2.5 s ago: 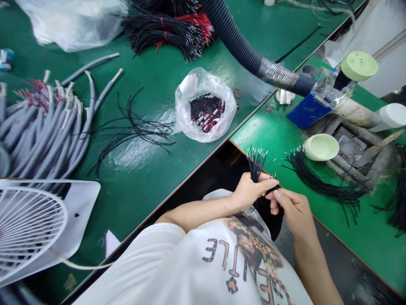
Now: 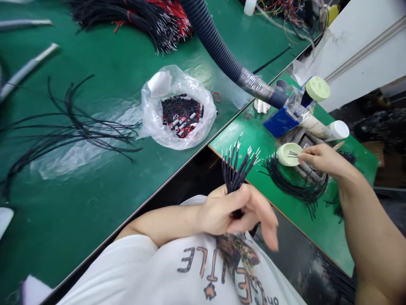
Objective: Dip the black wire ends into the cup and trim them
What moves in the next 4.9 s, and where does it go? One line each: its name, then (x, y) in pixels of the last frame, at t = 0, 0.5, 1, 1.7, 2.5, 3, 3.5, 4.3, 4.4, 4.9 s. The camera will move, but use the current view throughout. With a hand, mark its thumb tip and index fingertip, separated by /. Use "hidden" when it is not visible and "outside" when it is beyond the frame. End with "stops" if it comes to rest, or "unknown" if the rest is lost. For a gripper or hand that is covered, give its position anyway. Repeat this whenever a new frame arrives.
bundle of black wires: (233, 180) (237, 172) (239, 166) (243, 163) (244, 163) (242, 168) (247, 186) (240, 184) (239, 183) (233, 180)
small bunch of black wires: (298, 155) (294, 154) (307, 155) (319, 158) (333, 162) (301, 169) (273, 174) hidden hidden hidden
right hand: (296, 159)/(300, 162) (293, 157)/(297, 160) (306, 155)/(310, 162) unknown

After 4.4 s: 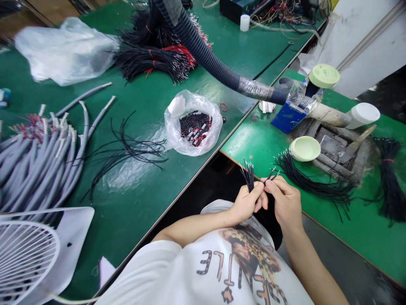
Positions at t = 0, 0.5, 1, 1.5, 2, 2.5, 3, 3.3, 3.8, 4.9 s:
bundle of black wires: (250, 181) (245, 179) (248, 179) (246, 178) (245, 179) (247, 178) (247, 177) (247, 176) (249, 176) (253, 167)
small bunch of black wires: (268, 180) (264, 186) (273, 188) (269, 187) (269, 188) (270, 188) (271, 186) (272, 186) (273, 185) (311, 150)
left hand: (262, 183)/(264, 204) (254, 176)/(263, 188) (268, 185)/(270, 184) (270, 187)/(270, 191) (268, 184)/(269, 192) (269, 186)/(270, 186) (270, 184)/(270, 188) (271, 184)/(270, 185) (272, 185)/(270, 187) (275, 173)/(271, 177)
right hand: (267, 183)/(263, 186) (269, 180)/(265, 185) (275, 194)/(272, 199) (271, 192)/(268, 203) (271, 191)/(268, 201) (273, 192)/(270, 199) (273, 190)/(270, 198) (274, 190)/(271, 197) (275, 190)/(271, 195) (313, 150)/(315, 155)

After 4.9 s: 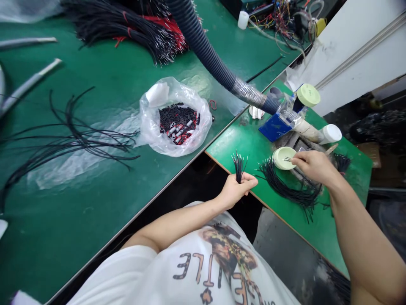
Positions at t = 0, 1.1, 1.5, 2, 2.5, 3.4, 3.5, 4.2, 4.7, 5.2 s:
bundle of black wires: (239, 173) (240, 173) (239, 173) (240, 173) (239, 173) (242, 181) (241, 181) (244, 189) (240, 190) (232, 184)
small bunch of black wires: (291, 160) (315, 160) (313, 160) (309, 160) (346, 173) (301, 179) (299, 188) hidden hidden hidden
small bunch of black wires: hidden hidden hidden hidden hidden hidden hidden hidden (255, 190) (282, 191)
left hand: (260, 181)/(255, 183) (259, 182)/(255, 184) (259, 181)/(255, 184) (259, 181)/(255, 184) (260, 182)/(256, 184) (259, 191)/(260, 193) (258, 192)/(259, 194) (259, 203)/(262, 207) (253, 199)/(245, 219) (244, 186)/(251, 195)
right hand: (293, 160)/(293, 165) (314, 160)/(318, 167) (312, 159)/(315, 165) (309, 158)/(312, 164) (348, 175)/(352, 183) (307, 186)/(300, 182) (306, 191)/(299, 191) (286, 199)/(280, 195) (252, 193)/(250, 199) (276, 197)/(269, 203)

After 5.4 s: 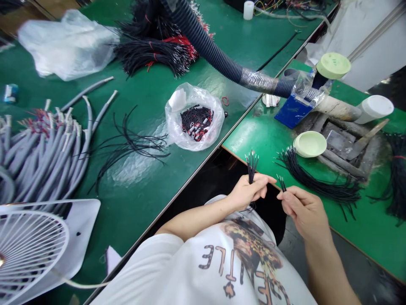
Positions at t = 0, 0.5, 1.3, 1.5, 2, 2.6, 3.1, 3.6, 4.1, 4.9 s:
small bunch of black wires: (283, 187) (274, 187) (273, 184) (273, 184) (273, 184) (272, 184) (273, 185) (274, 184) (276, 184) (278, 185)
left hand: (268, 178)/(274, 182) (276, 184)/(272, 186) (274, 181)/(269, 184) (275, 183)/(270, 185) (277, 185)/(271, 186) (276, 183)/(270, 184) (276, 184)/(271, 184) (277, 186)/(271, 187) (277, 185)/(274, 186) (277, 182)/(275, 184)
right hand: (284, 194)/(280, 198) (276, 192)/(270, 197) (275, 190)/(271, 196) (275, 189)/(272, 197) (276, 189)/(276, 202) (275, 190)/(273, 199) (276, 190)/(275, 200) (277, 190)/(276, 203) (278, 190)/(277, 201) (280, 190)/(276, 196)

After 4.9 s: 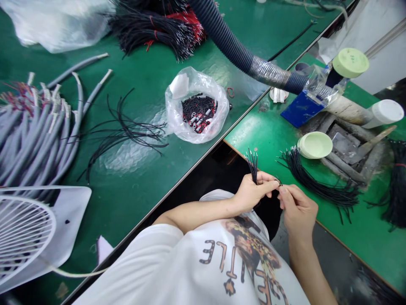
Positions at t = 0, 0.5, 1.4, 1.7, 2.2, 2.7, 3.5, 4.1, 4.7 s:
bundle of black wires: (254, 172) (263, 171) (272, 170) (268, 166) (258, 158) stops
small bunch of black wires: (280, 185) (290, 185) (304, 182) (323, 179) (326, 148) (313, 148) (323, 147) (361, 149) (350, 150)
left hand: (281, 183)/(276, 184) (291, 182)/(288, 183) (301, 180)/(301, 181) (295, 175)/(297, 174) (284, 165)/(283, 166) stops
right hand: (281, 190)/(278, 196) (292, 189)/(289, 195) (307, 185)/(302, 189) (328, 179)/(323, 180) (327, 149)/(329, 156) (317, 147)/(318, 154) (326, 148)/(328, 155) (360, 148)/(362, 154) (351, 148)/(352, 153)

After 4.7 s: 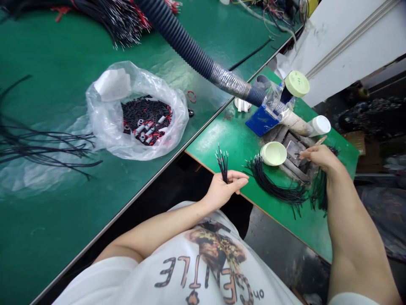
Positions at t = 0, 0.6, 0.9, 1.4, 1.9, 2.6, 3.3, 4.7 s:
bundle of black wires: (224, 170) (225, 173) (223, 186) (224, 196) (213, 184) stops
small bunch of black wires: (299, 155) (288, 171) (260, 172) hidden hidden hidden hidden hidden
small bunch of black wires: hidden hidden hidden (232, 191) (245, 192) (239, 198) (240, 196) (241, 194)
left hand: (248, 180)/(247, 179) (248, 184)/(248, 183) (246, 203)/(247, 201) (244, 211)/(231, 223) (225, 183)/(238, 194) (241, 198)/(240, 198) (241, 196)/(240, 196) (242, 198)/(241, 200)
right hand: (300, 153)/(301, 157) (291, 172)/(288, 173) (260, 176)/(261, 171) (231, 192)/(231, 202) (248, 191)/(243, 196) (240, 202)/(239, 210) (243, 200)/(240, 209) (244, 199)/(240, 202)

